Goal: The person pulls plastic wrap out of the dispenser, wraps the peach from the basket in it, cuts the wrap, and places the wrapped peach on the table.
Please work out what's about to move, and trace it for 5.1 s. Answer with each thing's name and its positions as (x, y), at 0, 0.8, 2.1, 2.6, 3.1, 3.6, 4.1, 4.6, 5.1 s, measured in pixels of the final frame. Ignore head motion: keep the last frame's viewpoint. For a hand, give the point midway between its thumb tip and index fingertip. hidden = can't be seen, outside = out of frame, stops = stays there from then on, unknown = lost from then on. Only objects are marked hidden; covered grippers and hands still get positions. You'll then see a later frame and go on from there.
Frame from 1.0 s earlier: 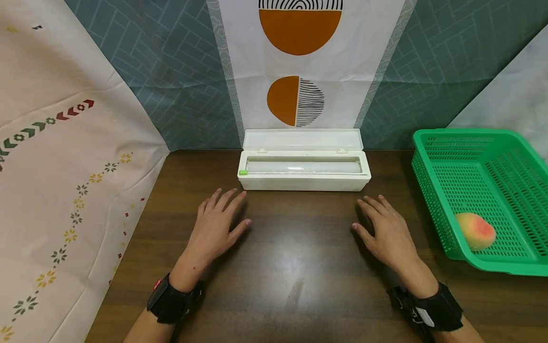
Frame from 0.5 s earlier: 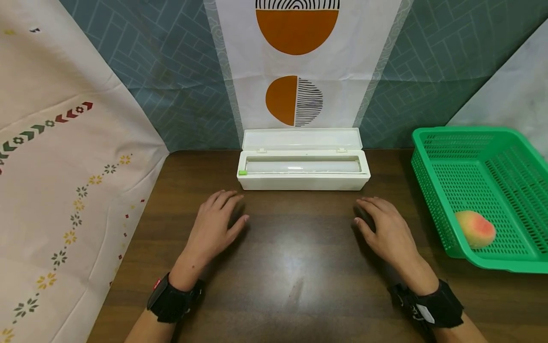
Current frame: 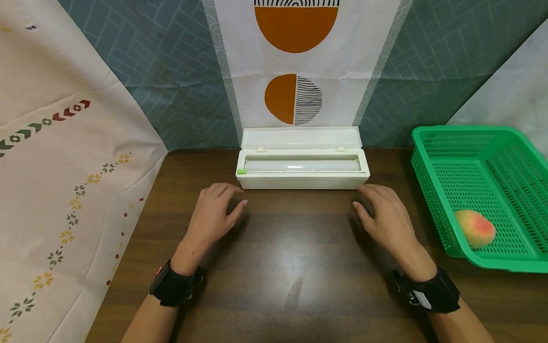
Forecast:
left hand: (241, 198) (252, 172) stops
right hand: (355, 196) (343, 171) (334, 169) stops

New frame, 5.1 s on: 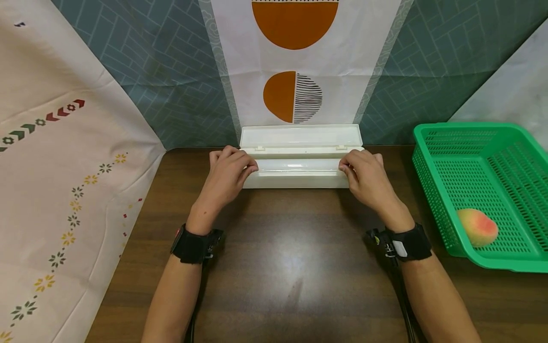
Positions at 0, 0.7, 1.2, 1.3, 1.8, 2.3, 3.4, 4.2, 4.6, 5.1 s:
right hand: (339, 168) (341, 168) (342, 169) (343, 169) (344, 169) (345, 169) (347, 169) (351, 169) stops

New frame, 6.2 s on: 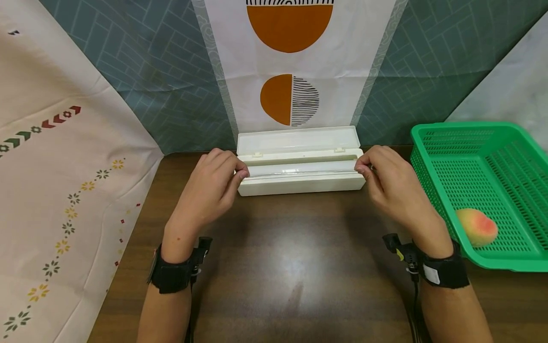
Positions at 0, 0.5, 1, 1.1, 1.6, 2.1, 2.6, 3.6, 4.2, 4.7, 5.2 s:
clear plastic wrap: (301, 172) (302, 172) (302, 172) (303, 171) (302, 172) (303, 172) (304, 173) (304, 187) (304, 204) (304, 209) (303, 212)
left hand: (242, 174) (242, 171) (241, 171) (241, 171) (240, 171) (241, 173) (240, 174) (247, 201) (251, 226) (257, 236) (258, 240)

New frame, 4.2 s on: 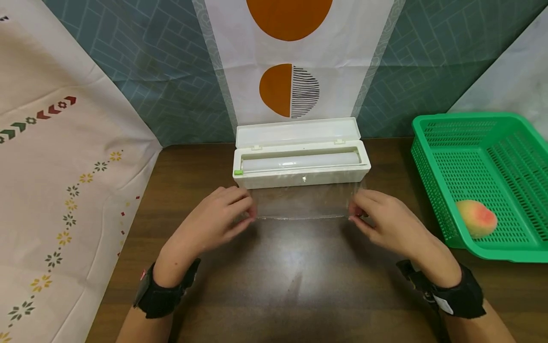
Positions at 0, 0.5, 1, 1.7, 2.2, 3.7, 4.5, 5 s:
left hand: (250, 219) (256, 229) (257, 233) (256, 234) (254, 233) stops
right hand: (351, 218) (348, 227) (345, 232) (345, 235) (347, 235) (391, 203) (496, 192) (474, 212)

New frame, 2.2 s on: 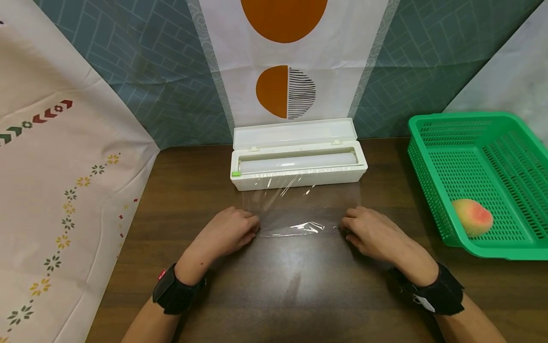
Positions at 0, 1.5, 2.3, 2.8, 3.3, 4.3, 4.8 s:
yellow and red peach: (473, 217) (473, 217) (473, 217) (472, 214) (472, 213) (475, 201) (467, 187)
right hand: (344, 235) (388, 203) (491, 191) (471, 211) (466, 215) (474, 202) (471, 187)

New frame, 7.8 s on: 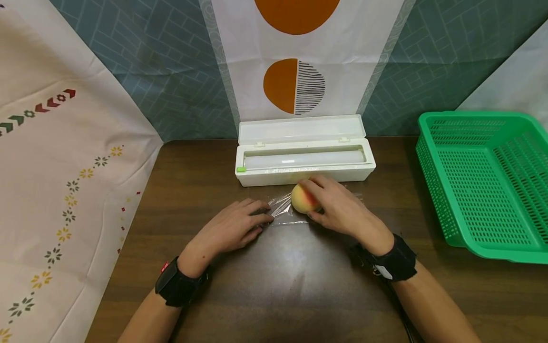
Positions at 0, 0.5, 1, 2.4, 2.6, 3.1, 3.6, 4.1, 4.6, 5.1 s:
clear plastic wrap: (289, 208) (288, 207) (301, 215) (283, 200) (283, 200) (293, 204) (296, 207) (295, 201) (295, 201) (302, 203)
left hand: (265, 225) (271, 221) (293, 223) (298, 218) (299, 219) (288, 216) (289, 211) (292, 210) (290, 210) (298, 206)

